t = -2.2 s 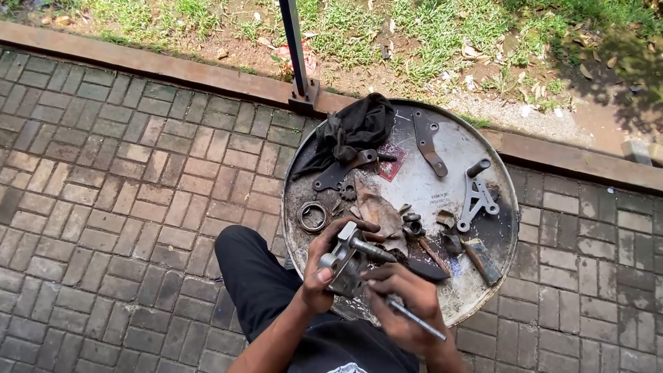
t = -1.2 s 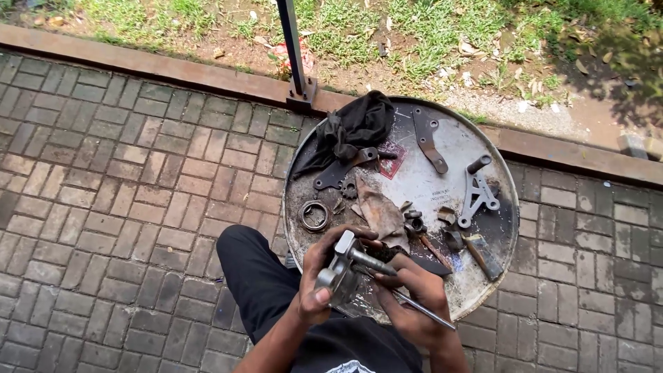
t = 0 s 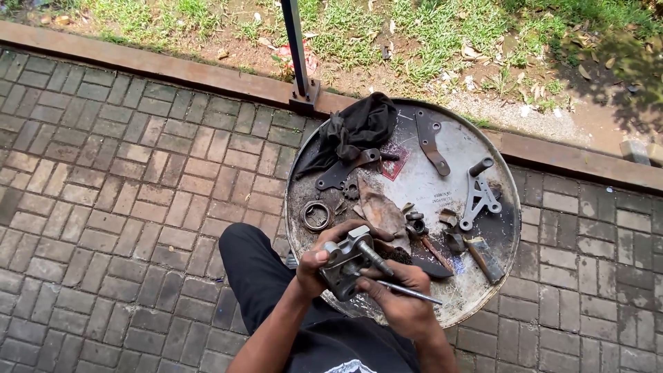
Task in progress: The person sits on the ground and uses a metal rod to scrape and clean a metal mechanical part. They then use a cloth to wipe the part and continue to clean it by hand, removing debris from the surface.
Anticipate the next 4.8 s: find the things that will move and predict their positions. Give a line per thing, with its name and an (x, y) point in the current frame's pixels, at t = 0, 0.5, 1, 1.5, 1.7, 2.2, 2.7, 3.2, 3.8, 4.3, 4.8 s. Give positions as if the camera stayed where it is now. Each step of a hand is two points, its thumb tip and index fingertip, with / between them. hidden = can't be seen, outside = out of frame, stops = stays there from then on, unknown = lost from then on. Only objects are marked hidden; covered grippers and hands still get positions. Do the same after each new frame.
grey cast metal bracket with protruding pin: (345, 263) (339, 261) (338, 259) (338, 260) (336, 257) (332, 254) (329, 254) (335, 251) stops
thin metal rod: (404, 290) (409, 298) (405, 294) (398, 296) (393, 304) (391, 303) (389, 280) (407, 275) (390, 268) (391, 265) (399, 253)
left hand: (329, 256)/(373, 229) (325, 252)/(367, 224) (320, 252)/(362, 221) (316, 263)/(355, 218) (314, 259)/(348, 213) (306, 255)/(342, 210) (314, 248)/(343, 213) (321, 230)/(339, 205) (326, 223)/(345, 205) (321, 219)/(338, 207) (317, 210)/(349, 222)
right hand: (359, 285)/(360, 275) (361, 304)/(363, 299) (375, 285)/(362, 284) (363, 290)/(358, 290) (359, 295)/(350, 289) (356, 294)/(347, 291) (359, 268)/(352, 264) (379, 256)/(374, 249) (366, 254)/(361, 249) (367, 252)/(362, 248) (374, 241)/(370, 240)

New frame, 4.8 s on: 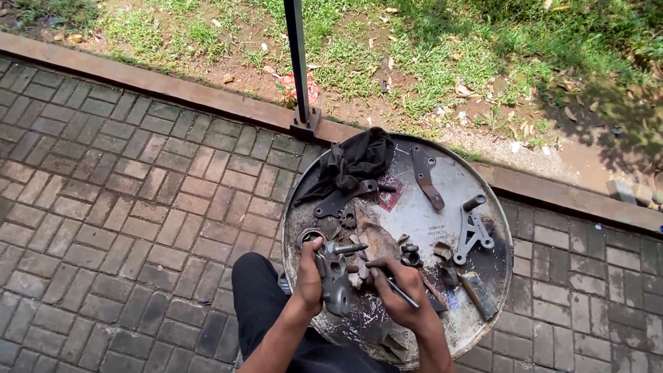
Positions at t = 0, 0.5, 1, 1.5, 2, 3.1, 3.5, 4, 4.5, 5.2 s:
grey cast metal bracket with protruding pin: (334, 277) (336, 277) (342, 279) (337, 280) (342, 280) (346, 301) (343, 302) (346, 301) (345, 297) (341, 299)
thin metal rod: (396, 287) (392, 284) (398, 282) (397, 275) (401, 279) (384, 297) (383, 298) (382, 296) (380, 300) (397, 306)
left hand: (316, 239)/(346, 253) (320, 238)/(354, 249) (330, 240)/(363, 259) (334, 245)/(343, 261) (332, 242)/(359, 261) (326, 263)/(341, 281) (321, 263)/(355, 271) (323, 262)/(345, 278) (326, 259)/(342, 274) (321, 258)/(352, 268)
right hand: (371, 273)/(367, 272) (373, 272)/(367, 273) (375, 272)/(370, 276) (376, 267)/(374, 275) (380, 269)/(374, 267) (350, 294)/(352, 297) (353, 290)/(358, 300) (350, 289)/(350, 294) (349, 289)/(353, 293) (369, 295)/(370, 291)

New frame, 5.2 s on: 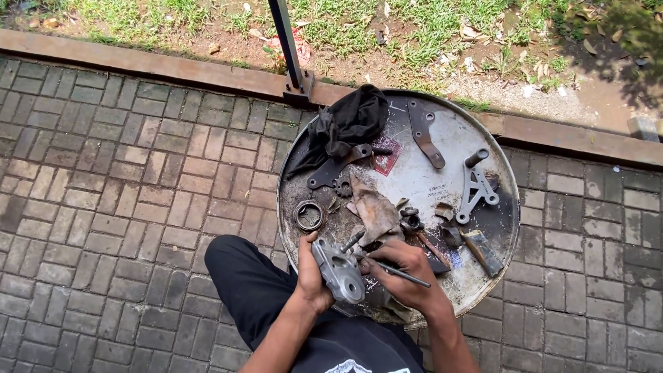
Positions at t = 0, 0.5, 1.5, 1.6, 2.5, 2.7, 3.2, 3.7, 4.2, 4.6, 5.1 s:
thin metal rod: (397, 273) (382, 274) (382, 274) (383, 275) (382, 271) (390, 269) (388, 266) (384, 271) (445, 273) (393, 291) (378, 282)
left hand: (316, 231)/(348, 239) (315, 234)/(342, 246) (315, 234)/(348, 246) (318, 235)/(341, 247) (322, 232)/(345, 242) (321, 231)/(365, 238) (325, 231)/(361, 240) (323, 231)/(355, 242) (305, 235)/(362, 241) (301, 247)/(343, 243) (308, 247)/(318, 226)
right hand: (367, 265)/(369, 260) (351, 272)/(350, 265) (352, 269)/(351, 263) (347, 269)/(345, 262) (352, 265)/(351, 256) (358, 262)/(359, 257) (359, 261)/(359, 256) (353, 266)/(353, 256) (401, 259)/(405, 250) (362, 280)/(360, 269) (351, 273)/(352, 266)

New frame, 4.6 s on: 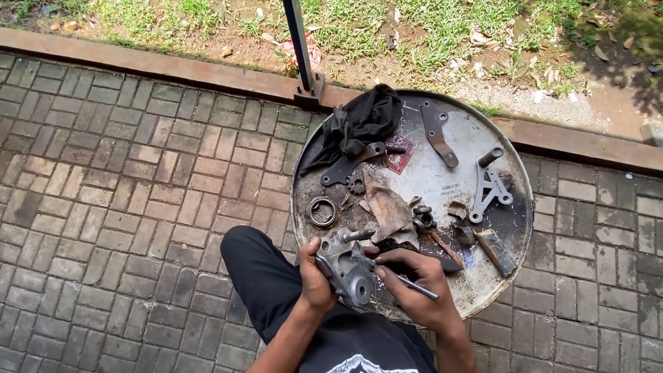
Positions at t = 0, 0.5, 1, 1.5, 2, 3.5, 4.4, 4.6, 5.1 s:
grey cast metal bracket with protruding pin: (346, 267) (345, 261) (342, 262) (344, 274) (346, 282) (357, 286) (357, 282) (356, 278) (346, 277)
thin metal rod: (407, 282) (388, 277) (404, 265) (427, 278) (435, 277) (468, 289) (440, 265) (454, 254) (449, 194)
left hand: (316, 239)/(356, 236) (321, 240)/(330, 221) (316, 238)/(339, 228) (316, 243)/(353, 233) (324, 248)/(365, 238) (341, 248)/(374, 242) (341, 252)/(368, 241) (337, 245)/(365, 234) (327, 243)/(358, 239)
right hand: (376, 271)/(374, 260) (364, 265)/(365, 259) (383, 255)/(383, 247) (394, 267)/(393, 263) (399, 262)/(398, 263) (410, 279)/(404, 283) (401, 258)/(398, 258) (424, 244)/(424, 240) (449, 259)/(451, 249)

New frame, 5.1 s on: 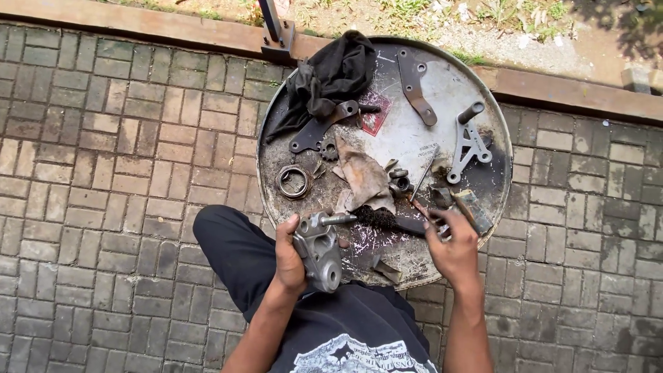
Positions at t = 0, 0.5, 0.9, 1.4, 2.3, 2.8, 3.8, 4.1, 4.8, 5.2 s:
grey cast metal bracket with protruding pin: (318, 252) (318, 250) (318, 248) (319, 250) (325, 253) (325, 256) (330, 261) (331, 259) (336, 253) (333, 248)
small dark scrap of abrasive cloth: (385, 270) (385, 265) (405, 242) (406, 220) (374, 237) (353, 245) (363, 246) (381, 230) (354, 234) (350, 229)
black wire brush: (394, 222) (394, 222) (394, 222) (399, 204) stops
copper-coloured shaft tool: (421, 207) (421, 207) (421, 207) (426, 195) stops
left hand: (296, 219)/(330, 211) (296, 216)/(330, 211) (297, 215)/(331, 210) (299, 215)/(333, 211) (304, 210)/(345, 222) (303, 209)/(342, 224) (310, 211)/(346, 231) (314, 215)/(353, 225) (326, 218)/(345, 209) (324, 222)/(342, 205)
right hand: (426, 224)/(428, 214) (382, 270)/(376, 258) (390, 246)/(396, 236) (396, 217)/(409, 213) (373, 243)/(376, 235) (350, 259)/(350, 249) (359, 247)/(361, 245) (378, 236)/(379, 227) (349, 232)/(351, 232) (345, 229)/(348, 231)

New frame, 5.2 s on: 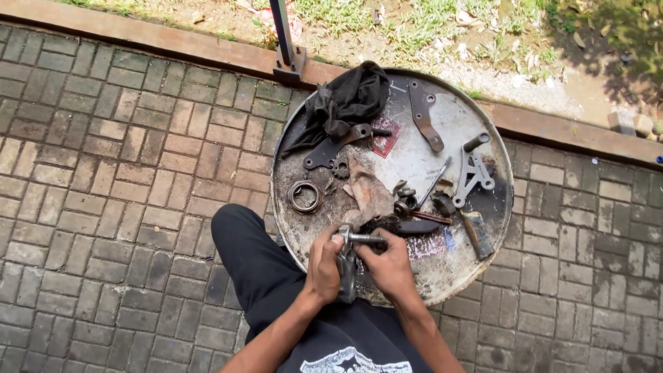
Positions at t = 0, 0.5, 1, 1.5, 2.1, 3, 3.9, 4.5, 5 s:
grey cast metal bracket with protruding pin: (346, 264) (326, 257) (327, 239) (335, 230) (379, 268) (332, 264) (328, 223) (334, 225) (334, 236)
small dark scrap of abrasive cloth: (363, 247) (346, 242) (363, 214) (370, 230) (393, 289) (342, 275) (340, 235) (352, 233) (409, 226)
left hand: (340, 237)/(355, 223) (317, 230)/(331, 218) (313, 213)/(340, 212) (311, 206)/(352, 191) (356, 263)/(389, 227) (311, 245)/(354, 229) (304, 197)/(345, 190) (306, 213)/(332, 189) (327, 257)/(335, 193)
right hand: (357, 246)/(360, 249) (329, 238)/(336, 241) (348, 209)/(350, 206) (365, 237)/(371, 226) (382, 286)/(381, 275) (331, 274)/(328, 255) (328, 237)/(323, 219) (342, 235)/(338, 219) (405, 230)/(405, 221)

